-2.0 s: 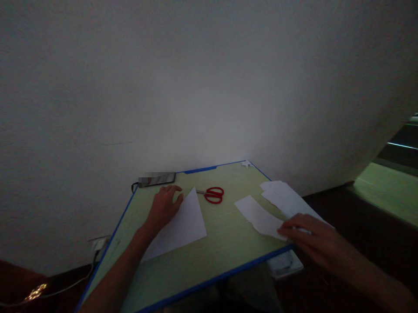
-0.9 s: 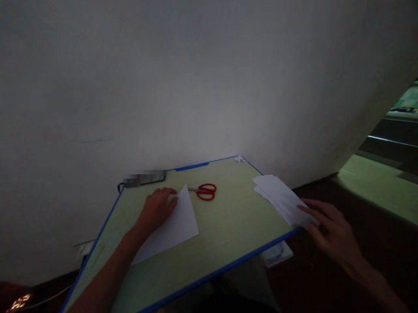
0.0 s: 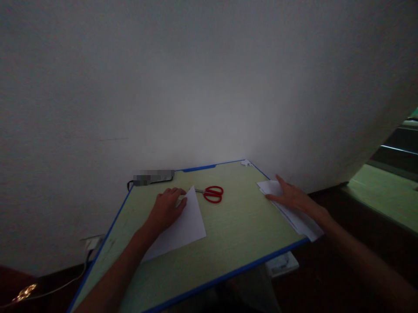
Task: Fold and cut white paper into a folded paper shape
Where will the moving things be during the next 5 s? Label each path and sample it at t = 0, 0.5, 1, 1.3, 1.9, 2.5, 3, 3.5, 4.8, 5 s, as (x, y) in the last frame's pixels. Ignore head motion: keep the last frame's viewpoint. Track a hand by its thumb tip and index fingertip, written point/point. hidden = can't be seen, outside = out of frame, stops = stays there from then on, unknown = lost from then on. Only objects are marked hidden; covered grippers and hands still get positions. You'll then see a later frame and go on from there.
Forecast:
red-handled scissors: (210, 194) (210, 194) (209, 190) (217, 185) (217, 186) (217, 185) (227, 177) (222, 173) (226, 172) (226, 172)
creased white paper sheet: (183, 225) (183, 225) (183, 225) (183, 225) (183, 225) (183, 225) (183, 225) (188, 223) (194, 200) (191, 194)
left hand: (184, 199)/(185, 196) (186, 202)/(187, 198) (173, 201)/(179, 197) (178, 202)/(182, 203) (177, 198)/(177, 202) (150, 190)/(154, 186) (180, 202)/(181, 199) (196, 217)/(194, 202) (184, 190)/(180, 187) (183, 188)/(176, 180)
right hand: (267, 195)/(276, 175) (262, 193)/(263, 176) (207, 196)/(206, 189) (216, 191)/(216, 185) (215, 190)/(215, 186) (215, 188)/(213, 183) (223, 180)/(224, 178) (225, 179)/(221, 172) (198, 184)/(199, 186) (198, 184)/(198, 189)

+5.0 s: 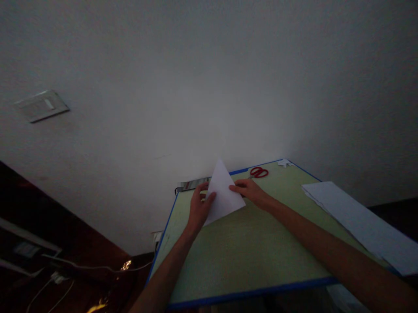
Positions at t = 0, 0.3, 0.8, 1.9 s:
creased white paper sheet: (221, 197) (224, 190) (226, 188) (222, 194)
left hand: (216, 191)/(209, 184) (235, 213)/(215, 179) (232, 209)/(213, 181) (206, 186)/(216, 187)
right hand: (229, 187)/(230, 191) (228, 182)/(230, 187) (231, 178)/(235, 187) (236, 184)/(237, 180)

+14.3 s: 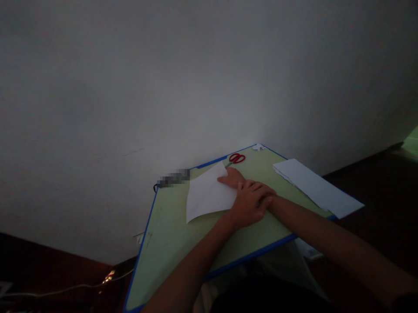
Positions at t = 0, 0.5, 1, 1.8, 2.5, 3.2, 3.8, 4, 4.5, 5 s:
creased white paper sheet: (208, 192) (209, 192) (216, 188) (209, 179) (210, 178) (217, 188) (219, 191) (222, 193) stops
left hand: (272, 199)/(276, 195) (272, 198)/(273, 197) (215, 171)/(216, 168) (194, 180)/(193, 181) (173, 171)/(193, 179) (197, 181)/(195, 177) (197, 177)/(196, 177) (200, 177)/(200, 177) (200, 177)/(199, 182) (197, 176)/(200, 182)
right hand: (218, 179)/(221, 178) (218, 179)/(221, 178) (216, 169)/(217, 167) (218, 174)/(217, 167) (222, 168)/(217, 167) (215, 167)/(212, 163) (210, 176)/(211, 168) (209, 173)/(209, 171) (208, 176)/(211, 171) (208, 176)/(211, 171)

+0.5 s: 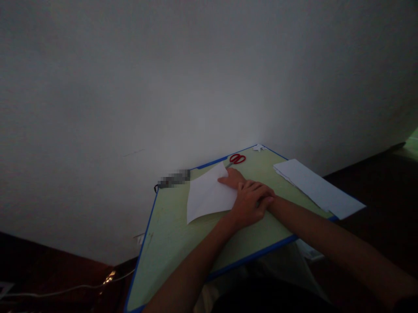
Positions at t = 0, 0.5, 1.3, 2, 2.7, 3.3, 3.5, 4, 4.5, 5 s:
creased white paper sheet: (209, 193) (216, 189) (209, 179) (211, 179) (217, 188) (220, 192) (223, 194) (224, 194) (224, 194) (214, 190)
left hand: (272, 199)/(274, 198) (216, 172)/(216, 169) (194, 180)/(193, 181) (174, 171)/(193, 179) (198, 182)/(196, 177) (197, 177)/(197, 177) (200, 178)/(200, 177) (200, 178)/(200, 182) (198, 177)/(201, 182) (188, 169)/(191, 176)
right hand: (218, 179)/(222, 178) (216, 169)/(218, 168) (218, 174)/(218, 167) (222, 168)/(218, 167) (216, 167)/(213, 164) (210, 176)/(211, 169) (210, 173)/(210, 171) (209, 177)/(211, 171) (208, 177)/(212, 171) (204, 166)/(207, 164)

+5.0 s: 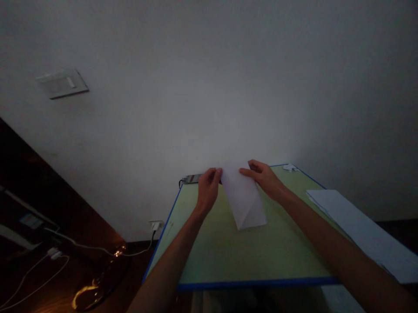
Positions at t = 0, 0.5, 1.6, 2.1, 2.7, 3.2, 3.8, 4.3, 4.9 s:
creased white paper sheet: (244, 196) (239, 144) (239, 160) (239, 159) (239, 161) (238, 162) stops
left hand: (223, 169)/(223, 177) (217, 113)/(209, 114) (205, 111)/(203, 115) (206, 112)/(207, 117) (203, 112)/(204, 121) (202, 111)/(203, 122) (201, 110)/(201, 123) (202, 111)/(202, 124) (202, 112)/(199, 128)
right hand: (239, 170)/(240, 170) (245, 113)/(250, 114) (242, 117)/(252, 116) (243, 114)/(256, 118) (243, 115)/(255, 118) (242, 112)/(253, 119) (244, 111)/(254, 120) (247, 114)/(254, 120) (249, 115)/(254, 114)

